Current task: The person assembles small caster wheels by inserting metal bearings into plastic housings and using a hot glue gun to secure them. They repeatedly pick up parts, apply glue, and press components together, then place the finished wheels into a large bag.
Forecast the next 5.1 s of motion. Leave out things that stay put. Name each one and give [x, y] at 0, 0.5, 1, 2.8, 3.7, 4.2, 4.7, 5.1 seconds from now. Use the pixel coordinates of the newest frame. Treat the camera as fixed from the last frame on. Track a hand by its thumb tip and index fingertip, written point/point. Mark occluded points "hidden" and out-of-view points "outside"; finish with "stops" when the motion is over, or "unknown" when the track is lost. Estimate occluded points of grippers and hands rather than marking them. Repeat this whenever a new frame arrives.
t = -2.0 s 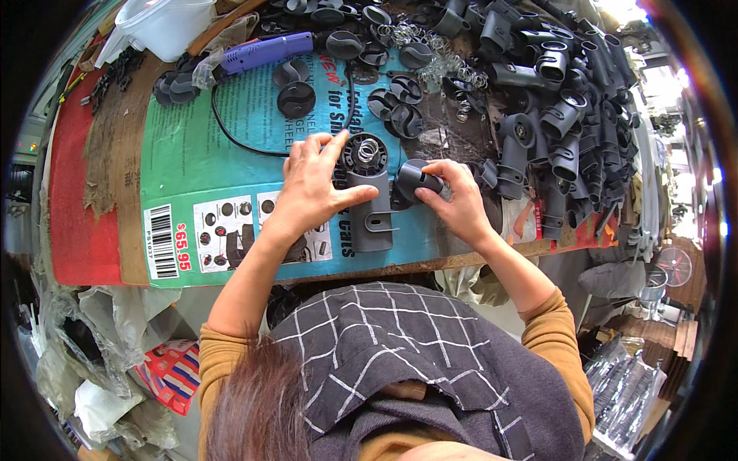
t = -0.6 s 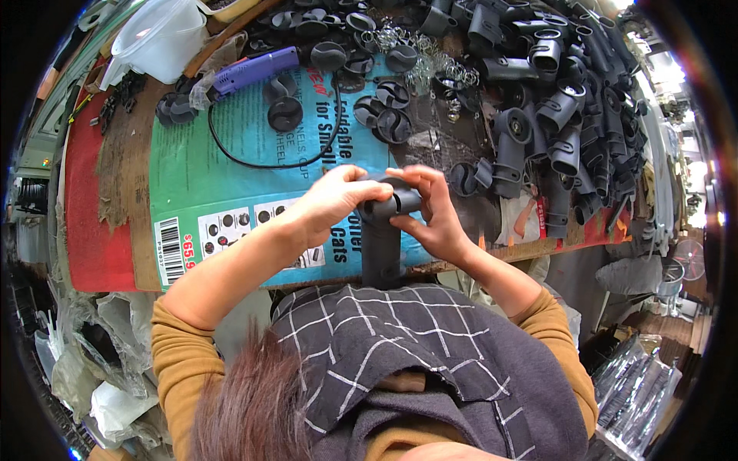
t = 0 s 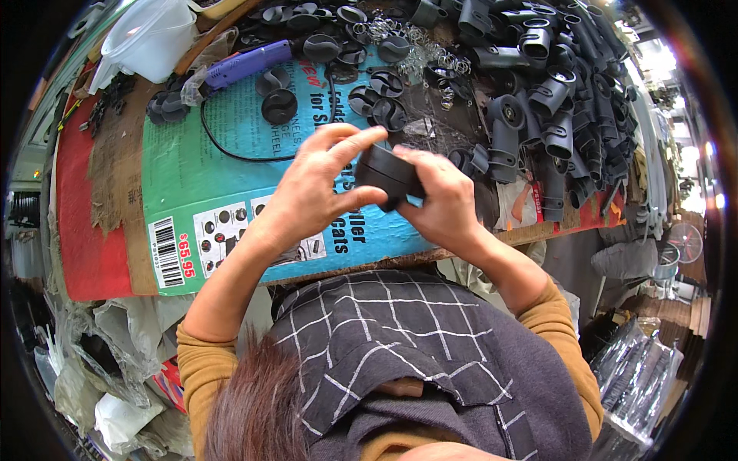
long gray plastic housing with spring: [386, 184] [375, 215] [373, 215] [372, 209] [371, 214] stops
short gray plastic joint housing: [390, 168] [362, 174] [364, 173] [368, 174] [368, 172] [367, 172] [374, 171] [374, 169]
purple electric screwdriver: [246, 65] [246, 65] [246, 65] [246, 65] [246, 65] [246, 65] [239, 48] [426, 78]
left hand: [383, 196]/[372, 141] [382, 173]/[363, 146] [384, 181]/[364, 148] [389, 183]/[364, 149] [390, 180]/[367, 149] [386, 178]/[378, 171] stops
right hand: [395, 203]/[397, 168] [387, 170]/[384, 157] [380, 157]/[377, 161] [401, 61]/[403, 58] [396, 74]/[396, 68] [374, 110]/[367, 109] [255, 63]/[246, 34] [406, 99]/[421, 46]

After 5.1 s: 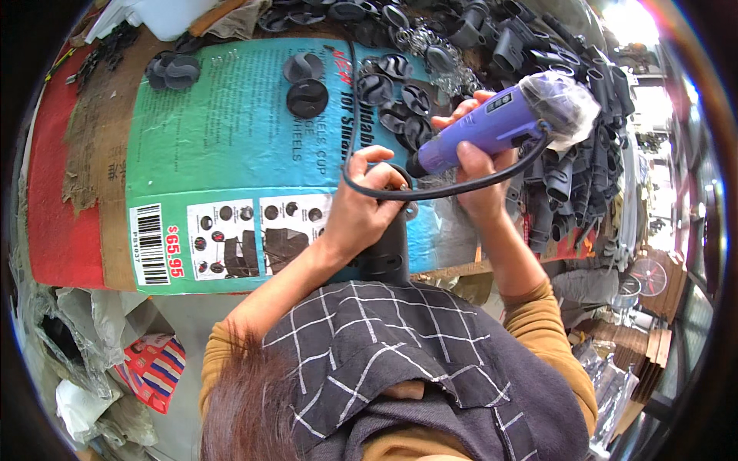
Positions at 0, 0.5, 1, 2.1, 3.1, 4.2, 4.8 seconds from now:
long gray plastic housing with spring: [385, 234] [386, 240] [385, 239] [384, 239] [381, 240] [346, 205] [441, 180]
short gray plastic joint housing: [394, 184] [388, 193] [386, 194] [385, 190] [389, 186] [350, 164] [446, 140]
purple electric screwdriver: [496, 124] [546, 200] [546, 206] [526, 217] [528, 197] [290, 39] [318, 46]
left hand: [405, 195]/[398, 188] [402, 196]/[396, 185] [403, 195]/[397, 185] [400, 196]/[393, 183] [395, 190]/[394, 159] [336, 137]/[349, 130] [375, 159]/[370, 118]
right hand: [465, 134]/[483, 82] [611, 253]/[567, 139] [611, 256]/[567, 139] [579, 284]/[537, 143] [483, 249]/[446, 143] [313, 52]/[317, 31] [449, 214]/[451, 157]

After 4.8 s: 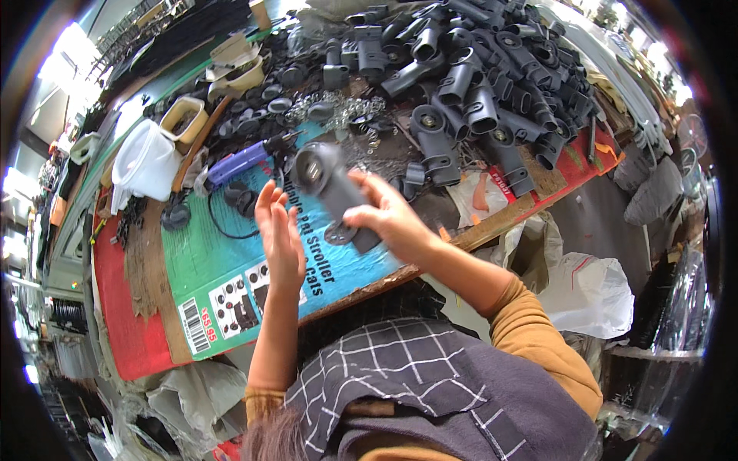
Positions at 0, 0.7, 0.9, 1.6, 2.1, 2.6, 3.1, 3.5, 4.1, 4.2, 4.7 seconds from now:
woven sack with clear plastic liner: hidden [161, 435] [161, 435] [161, 435] [161, 435] [161, 435] [159, 434] [147, 438] [138, 435] [148, 435] [164, 431]
left hand: [274, 212]/[272, 189] [221, 276]/[206, 273] [178, 306]/[160, 308] [209, 345]/[193, 337] outside [217, 457]/[216, 458] [175, 438]/[169, 441] [152, 448]/[142, 451] [129, 445]/[125, 441] [139, 433]/[141, 432] [151, 435]/[152, 435]
right hand: [349, 216]/[346, 174] [359, 179]/[355, 139] [279, 296]/[251, 266] [251, 301]/[225, 279] [257, 301]/[238, 270] [158, 378]/[166, 376] [152, 425]/[144, 422] [127, 408]/[118, 400] [146, 436]/[141, 434] [155, 424]/[151, 421] [157, 411]/[156, 408]

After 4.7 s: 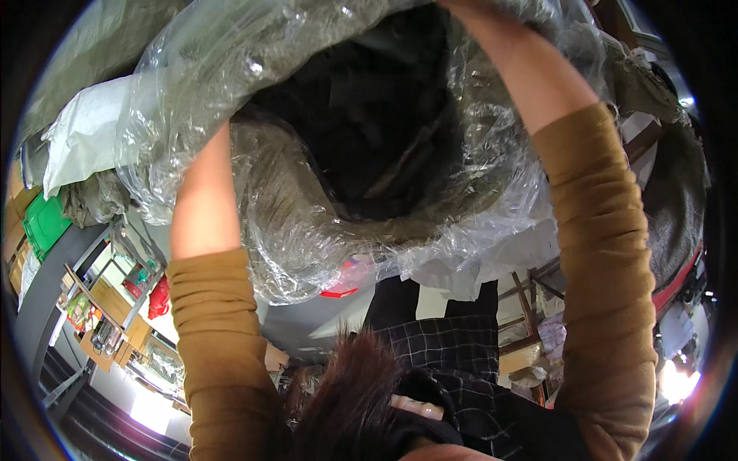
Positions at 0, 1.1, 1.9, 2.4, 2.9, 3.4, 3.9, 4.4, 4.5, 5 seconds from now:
woven sack with clear plastic liner: [363, 133] [374, 163] [535, 169] stops
gray plastic housing: hidden hidden hidden hidden hidden hidden [674, 282] [706, 212] [703, 209] [699, 225]
gray plastic housing: hidden hidden hidden hidden hidden hidden [636, 318] [674, 299] [688, 279] [680, 265]
bunch of gray plastic housings: hidden [374, 176] [382, 174] [390, 178] [384, 262] [615, 365] hidden hidden hidden hidden
left hand: [264, 50]/[251, 42] [289, 96]/[270, 82] [352, 157]/[320, 151] [344, 161]/[348, 143] [317, 245]/[353, 227] [630, 352]/[614, 318] [660, 297]/[665, 263] unknown
right hand: [369, 43]/[365, 26] [421, 179]/[449, 155] [391, 132]/[412, 102] [400, 136]/[396, 135] [430, 245]/[408, 199] [641, 387]/[644, 324] [642, 332]/[650, 326] [662, 314]/[679, 299] [672, 298]/[691, 284] [673, 266]/[686, 251]

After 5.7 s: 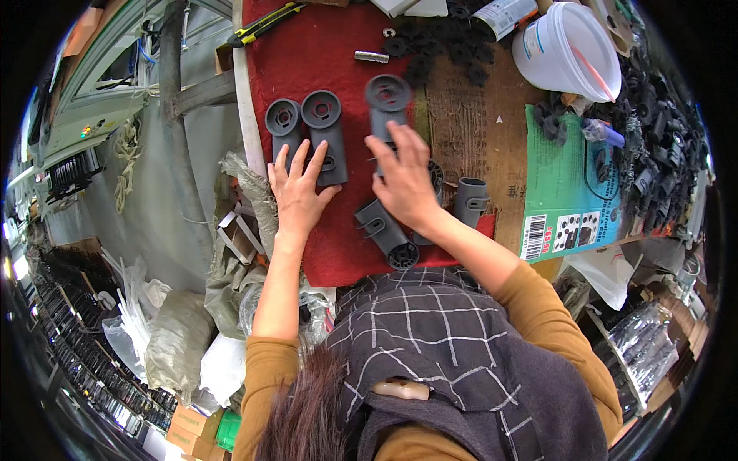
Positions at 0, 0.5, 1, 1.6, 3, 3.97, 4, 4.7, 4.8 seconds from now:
gray plastic housing: [389, 119] [362, 124] stops
gray plastic housing: [429, 196] [429, 196] [412, 164] [408, 129] stops
gray plastic housing: [386, 234] [386, 234] [382, 241] [408, 256] [456, 103] stops
gray plastic housing: [469, 205] [469, 205] [469, 205] [459, 213] [486, 137] stops
left hand: [333, 187]/[324, 144] [351, 194]/[337, 161] [379, 236]/[352, 206] [395, 264]/[381, 226] [333, 304]/[318, 305] [270, 309]/[273, 305] stops
right hand: [385, 173]/[375, 137] [363, 177]/[364, 137] [428, 182]/[431, 147] [448, 204]/[464, 168] [388, 235]/[382, 228] [285, 288]/[296, 273] [285, 284]/[295, 273] [263, 290]/[270, 287] [263, 292]/[269, 289]

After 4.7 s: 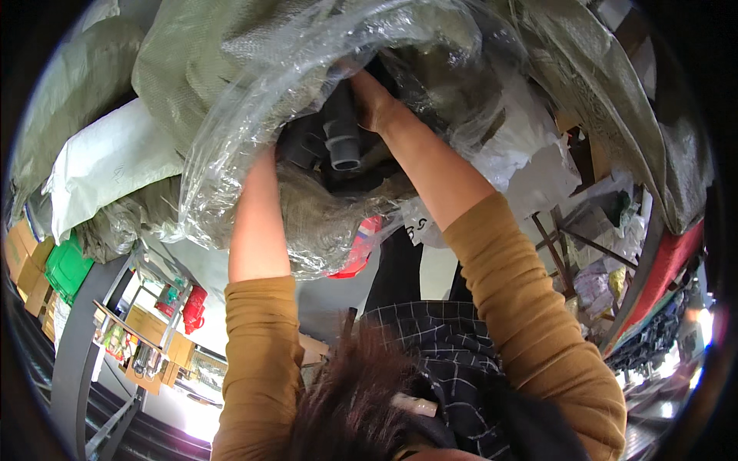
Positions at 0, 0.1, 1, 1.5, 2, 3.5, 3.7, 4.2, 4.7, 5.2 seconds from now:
gray plastic housing: [695, 262] [695, 262] [695, 262] [695, 262] [695, 262] [695, 262] [695, 262] [695, 262] [695, 262] [696, 243]
bunch of gray plastic housings: [325, 129] [319, 144] [636, 338] hidden hidden hidden hidden hidden hidden hidden
gray plastic housing: hidden hidden hidden [651, 312] [685, 325] [694, 230] [705, 246] stops
gray plastic housing: hidden hidden hidden hidden hidden hidden hidden [677, 305] [683, 288] [665, 281]
gray plastic housing: hidden hidden hidden [673, 332] hidden hidden hidden [666, 306] [674, 290] [674, 290]
left hand: [256, 94]/[265, 95] [255, 97]/[265, 97] [655, 333]/[652, 237] [696, 192]/[664, 168] [685, 209]/[702, 190] [665, 234]/[689, 202] [668, 263]/[696, 227] [654, 299]/[671, 303] [676, 268]/[685, 267] [691, 247]/[699, 246]
right hand: [330, 54]/[318, 69] [329, 58]/[316, 70] [646, 377]/[655, 290] [673, 287]/[666, 261] [695, 299]/[695, 280] [677, 255]/[689, 254] [686, 252]/[694, 268] [620, 301]/[653, 296] [669, 283]/[672, 277] [684, 245]/[688, 241]

